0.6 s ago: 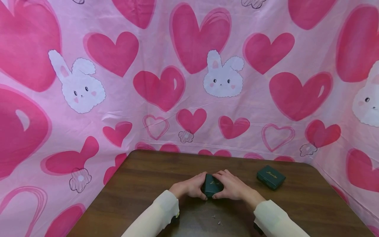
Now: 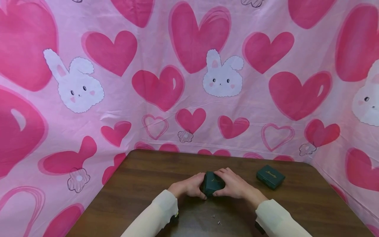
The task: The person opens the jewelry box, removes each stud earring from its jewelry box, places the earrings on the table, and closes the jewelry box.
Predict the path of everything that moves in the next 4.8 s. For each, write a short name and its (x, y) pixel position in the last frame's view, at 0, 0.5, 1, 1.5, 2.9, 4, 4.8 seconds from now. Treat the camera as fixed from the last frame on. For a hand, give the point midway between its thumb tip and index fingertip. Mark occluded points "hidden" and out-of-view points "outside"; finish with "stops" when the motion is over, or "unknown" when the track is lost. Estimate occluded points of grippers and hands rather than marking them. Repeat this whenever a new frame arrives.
dark green jewelry box lid: (214, 182) (218, 183) (220, 186) (224, 185) (236, 180) (244, 185) (244, 185)
right hand: (213, 186) (217, 187) (219, 189) (224, 188) (235, 184) (244, 189) (243, 189)

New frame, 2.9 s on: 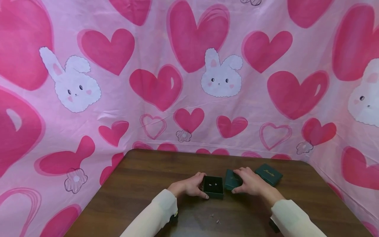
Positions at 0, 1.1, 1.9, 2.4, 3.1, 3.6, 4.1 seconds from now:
dark green jewelry box lid: (235, 180) (242, 185) (243, 186) stops
right hand: (233, 184) (242, 189) (242, 189) (240, 191) (230, 188) (220, 184) (217, 187)

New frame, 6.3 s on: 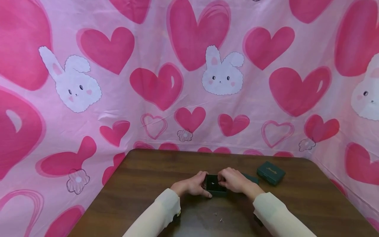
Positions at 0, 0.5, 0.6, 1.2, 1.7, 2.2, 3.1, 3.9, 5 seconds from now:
small silver stud earring: hidden hidden hidden hidden hidden hidden (219, 204) (219, 215) (220, 215)
right hand: (219, 186) (220, 186) (220, 186) (221, 189) (221, 192) (221, 195) (220, 206) (220, 218) (217, 198)

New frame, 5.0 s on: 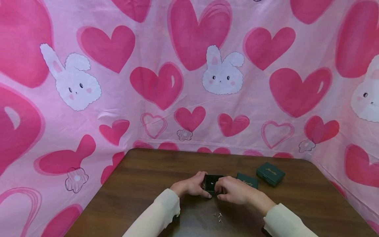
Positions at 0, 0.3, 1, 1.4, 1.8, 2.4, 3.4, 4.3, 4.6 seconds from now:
right hand: (217, 197) (217, 193) (216, 188) (214, 187) (213, 188) (212, 188) (212, 188) (214, 186) (216, 187)

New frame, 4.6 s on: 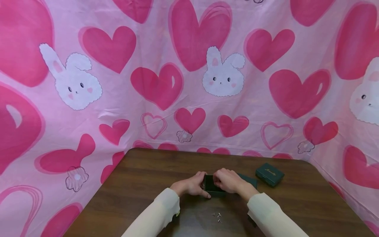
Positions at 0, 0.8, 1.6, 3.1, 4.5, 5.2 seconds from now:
small silver stud earring: hidden hidden hidden (216, 203) (216, 213) (216, 213)
right hand: (216, 187) (217, 191) (218, 192) (217, 207) (219, 205) (223, 200)

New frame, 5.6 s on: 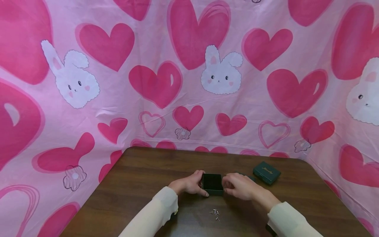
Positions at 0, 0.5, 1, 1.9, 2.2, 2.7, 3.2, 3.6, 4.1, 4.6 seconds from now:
dark green jewelry box lid: (245, 181) (245, 181) (245, 181) (242, 183) (242, 183) (241, 183) (239, 181) (235, 179) (231, 179) (228, 180)
right hand: (224, 192) (230, 187) (235, 187) (237, 187) (239, 188) (239, 188) (237, 184) (232, 180) (229, 182) (226, 182)

